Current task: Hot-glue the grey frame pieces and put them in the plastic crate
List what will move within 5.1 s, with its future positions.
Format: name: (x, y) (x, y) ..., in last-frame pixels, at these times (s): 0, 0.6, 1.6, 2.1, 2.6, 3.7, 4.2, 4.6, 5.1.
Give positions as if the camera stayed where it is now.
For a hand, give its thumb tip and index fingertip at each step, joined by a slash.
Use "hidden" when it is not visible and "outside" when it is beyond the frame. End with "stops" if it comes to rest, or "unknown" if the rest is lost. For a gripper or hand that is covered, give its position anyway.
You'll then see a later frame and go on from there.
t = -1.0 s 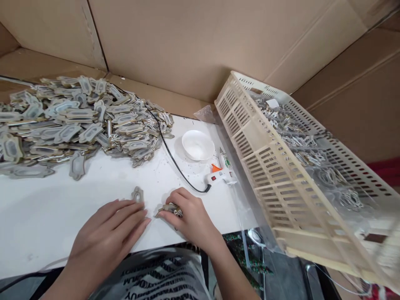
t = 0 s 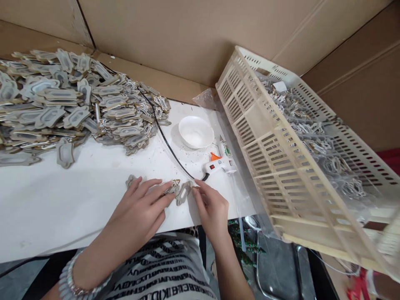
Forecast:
grey frame piece: (173, 188) (169, 188) (156, 188) (156, 188) (156, 188) (155, 187) (156, 187) (156, 185) (156, 184)
grey frame piece: (183, 193) (187, 190) (164, 187) stops
left hand: (161, 202)/(174, 197) (161, 196)/(167, 191) (73, 205)/(87, 190) (72, 206)/(82, 191) (65, 249)/(83, 228) (113, 207)/(132, 197) (118, 203)/(129, 196) (115, 200)/(130, 193) (99, 195)/(112, 181)
right hand: (196, 188)/(191, 182) (178, 204)/(175, 193) (168, 201)/(160, 194) (88, 219)/(98, 195) (98, 246)/(103, 221) (160, 186)/(153, 188) stops

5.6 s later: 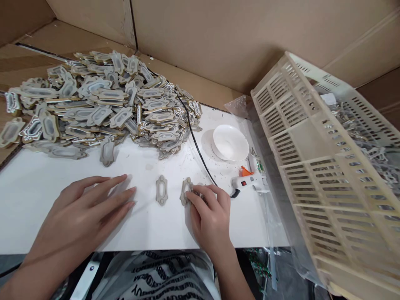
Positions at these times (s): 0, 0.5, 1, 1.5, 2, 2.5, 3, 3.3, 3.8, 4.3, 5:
grey frame piece: (195, 198) (195, 198) (195, 198) (195, 198) (195, 198) (195, 198) (200, 197) (199, 198) (201, 199) (201, 195) (202, 192)
grey frame piece: (215, 211) (215, 211) (215, 211) (215, 211) (215, 211) (215, 206) (218, 203) (217, 202) (222, 205) (222, 209) (222, 209)
left hand: (121, 202)/(133, 194) (119, 225)/(135, 212) (120, 239)/(141, 226) (132, 262)/(151, 251) (117, 257)/(138, 250) (168, 230)/(179, 232) (194, 216)/(203, 216) (184, 215)/(195, 216) (196, 227)/(200, 233) (190, 207)/(203, 206) (192, 205)/(208, 200)
right hand: (197, 197)/(187, 195) (137, 230)/(139, 211) (153, 249)/(157, 224) (162, 249)/(162, 231) (162, 248)/(162, 244) (217, 211)/(211, 208) (214, 213)/(209, 206) (212, 214)/(205, 206) (209, 228)/(199, 222) (227, 218)/(220, 213) (225, 215)/(220, 211)

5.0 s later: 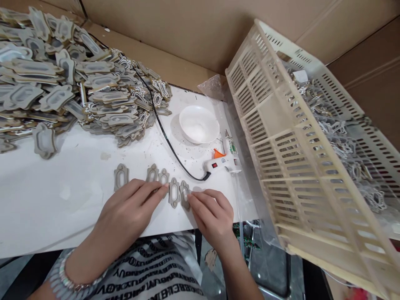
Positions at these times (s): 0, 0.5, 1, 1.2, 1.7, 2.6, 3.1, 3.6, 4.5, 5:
white hot glue gun: (226, 161) (226, 161) (226, 161) (226, 161) (226, 161) (226, 161) (230, 158) (251, 151) (249, 129) (197, 168)
grey frame piece: (121, 178) (121, 178) (121, 178) (121, 178) (121, 178) (121, 178) (121, 178) (121, 178) (122, 180) (124, 119)
left hand: (152, 194)/(170, 187) (141, 197)/(157, 190) (137, 199)/(147, 189) (147, 199)/(156, 190) (158, 200)/(161, 193) (203, 174)/(203, 169) (218, 166)/(219, 158) (224, 168)/(221, 165) (106, 175)/(121, 177) (108, 127)/(120, 126)
right hand: (191, 200)/(185, 197) (191, 199)/(183, 197) (190, 200)/(183, 195) (192, 201)/(184, 196) (196, 201)/(183, 192) (224, 200)/(243, 182) (209, 221)/(199, 214) (238, 159)/(217, 154) (222, 134)/(214, 134) (195, 154)/(186, 154)

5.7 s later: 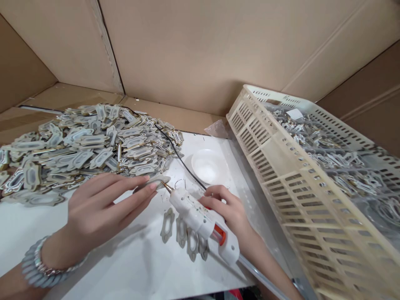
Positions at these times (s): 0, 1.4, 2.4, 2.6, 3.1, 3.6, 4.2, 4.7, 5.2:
white hot glue gun: (201, 220) (203, 219) (231, 188) (229, 187) (229, 185) (225, 198) (232, 186) (203, 216) (200, 217)
grey frame piece: (154, 182) (153, 182) (179, 203) (191, 208) (191, 205) (190, 217) (168, 186) (150, 168) (152, 169)
left hand: (148, 189)/(152, 191) (148, 187)/(156, 192) (181, 210)/(176, 199) (194, 215)/(185, 204) (198, 213)/(183, 202) (196, 216)/(190, 201) (174, 194)/(175, 167) (152, 173)/(149, 152) (154, 176)/(153, 154)
right hand: (207, 205)/(196, 210) (212, 207)/(200, 210) (199, 205)/(201, 204) (197, 214)/(196, 201) (198, 211)/(196, 197) (198, 234)/(196, 214) (206, 204)/(201, 196) (197, 214)/(191, 213) (197, 215)/(190, 213)

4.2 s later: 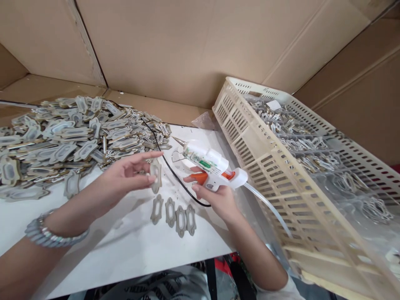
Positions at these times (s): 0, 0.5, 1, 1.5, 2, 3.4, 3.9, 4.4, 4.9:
white hot glue gun: (210, 167) (187, 197) (185, 197) (185, 197) (186, 197) (189, 180) (195, 175) (201, 172) (204, 172)
grey frame piece: (156, 175) (135, 158) (135, 159) (136, 160) (138, 163) (107, 116) hidden hidden hidden
grey frame piece: (157, 209) (157, 209) (157, 209) (157, 209) (157, 209) (157, 209) (157, 209) (158, 212) (157, 195)
left hand: (159, 178)/(161, 156) (136, 159)/(133, 142) (138, 162)/(136, 143) (138, 162)/(138, 144) (138, 164)/(138, 147) (109, 114)/(100, 110) (116, 119)/(112, 118) (148, 208)/(170, 203) (152, 195)/(156, 195)
right hand: (188, 185)/(185, 180) (182, 196)/(177, 196) (182, 196)/(176, 196) (183, 194)/(176, 197) (186, 194)/(180, 198) (190, 184)/(189, 181) (195, 179)/(192, 179) (197, 175)/(197, 178) (196, 175)/(199, 182)

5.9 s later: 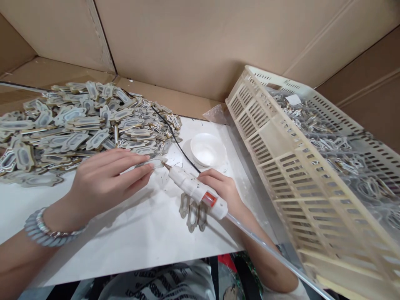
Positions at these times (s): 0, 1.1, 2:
white hot glue gun: (196, 191) (196, 192) (205, 177)
right hand: (198, 189)/(193, 190) (198, 189)/(194, 191) (205, 179)/(202, 182)

